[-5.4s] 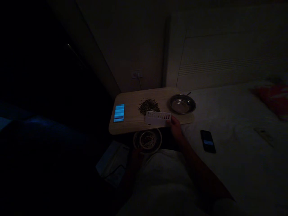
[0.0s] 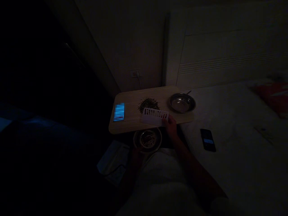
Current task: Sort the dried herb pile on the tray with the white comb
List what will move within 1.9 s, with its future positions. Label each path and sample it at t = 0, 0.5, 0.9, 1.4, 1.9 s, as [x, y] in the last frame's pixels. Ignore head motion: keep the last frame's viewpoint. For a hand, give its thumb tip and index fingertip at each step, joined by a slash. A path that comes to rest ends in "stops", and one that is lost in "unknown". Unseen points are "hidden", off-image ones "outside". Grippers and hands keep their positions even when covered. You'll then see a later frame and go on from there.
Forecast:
white slotted plastic comb: [155, 117] [160, 114] [160, 116] [162, 111] [160, 114]
right hand: [164, 119]/[163, 117] [166, 120]/[168, 115] [166, 121]/[168, 116] [167, 116]/[169, 111] [165, 118]/[167, 113]

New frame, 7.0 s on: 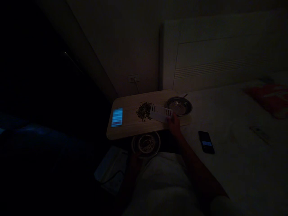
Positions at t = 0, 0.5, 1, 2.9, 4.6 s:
white slotted plastic comb: [161, 114] [161, 116] [164, 113] [163, 113] [171, 120]
right hand: [167, 118]/[168, 112] [168, 119]/[169, 114] [170, 117]/[171, 111] [169, 117]/[169, 112] [177, 127]/[177, 125]

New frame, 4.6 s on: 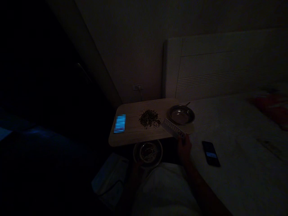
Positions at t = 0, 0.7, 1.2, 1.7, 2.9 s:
round steel bowl with herb bits: [148, 153] [154, 154] stops
left hand: [144, 161]/[142, 156] [150, 158]/[148, 156] [147, 164]/[143, 159] stops
right hand: [179, 137]/[179, 134] [178, 137]/[178, 134] [179, 128]/[180, 124] [178, 129]/[179, 126] [177, 129]/[178, 126]

